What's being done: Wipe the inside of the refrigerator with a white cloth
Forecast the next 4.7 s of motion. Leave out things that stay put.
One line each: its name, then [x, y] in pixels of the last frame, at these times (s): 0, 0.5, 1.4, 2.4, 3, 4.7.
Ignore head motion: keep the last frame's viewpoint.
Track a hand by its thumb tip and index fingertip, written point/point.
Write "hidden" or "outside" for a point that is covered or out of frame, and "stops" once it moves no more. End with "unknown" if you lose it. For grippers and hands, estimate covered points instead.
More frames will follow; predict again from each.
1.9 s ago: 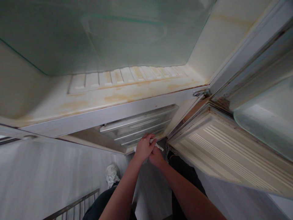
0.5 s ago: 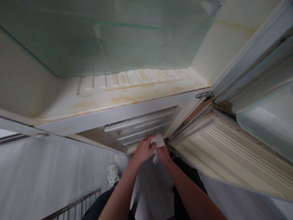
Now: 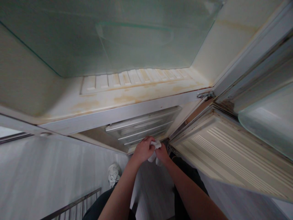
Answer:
white cloth: [155, 149] [156, 148] [156, 149] [155, 150] [156, 154] [153, 156]
left hand: [151, 146]/[156, 141] [152, 146]/[157, 142] [152, 143]/[155, 142] [156, 141]/[157, 141] stops
right hand: [154, 148]/[153, 149] [155, 148]/[153, 148] [153, 147]/[151, 147] [152, 146]/[150, 148] [154, 145]/[151, 145] [154, 142]/[150, 146]

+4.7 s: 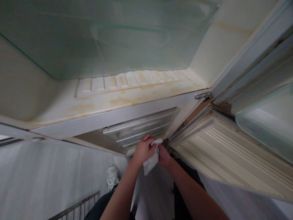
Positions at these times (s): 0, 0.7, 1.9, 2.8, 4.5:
white cloth: [152, 158] [154, 141] [154, 155] [154, 156] [157, 135]
left hand: [155, 145]/[158, 143] [159, 152]/[157, 155] [153, 141]/[151, 133] [154, 141]/[154, 134] [154, 149]/[155, 138]
right hand: [153, 144]/[149, 147] [161, 138]/[154, 141] [154, 143]/[153, 141] [153, 143]/[151, 142] [161, 129]/[158, 128]

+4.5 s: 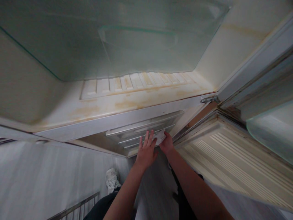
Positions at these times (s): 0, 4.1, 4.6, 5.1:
white plastic freezer drawer: [137, 145] [152, 148] [150, 149] [150, 149]
left hand: [156, 152]/[157, 140] [142, 175]/[143, 169] stops

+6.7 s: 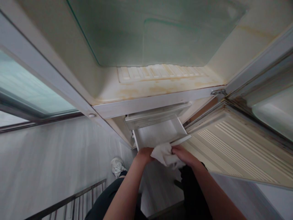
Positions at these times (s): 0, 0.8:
white cloth: [166, 156] [154, 134]
white plastic freezer drawer: [160, 136] [148, 132]
left hand: [154, 159]/[154, 155] [153, 140]/[152, 134]
right hand: [170, 152]/[169, 155] [154, 127]/[152, 126]

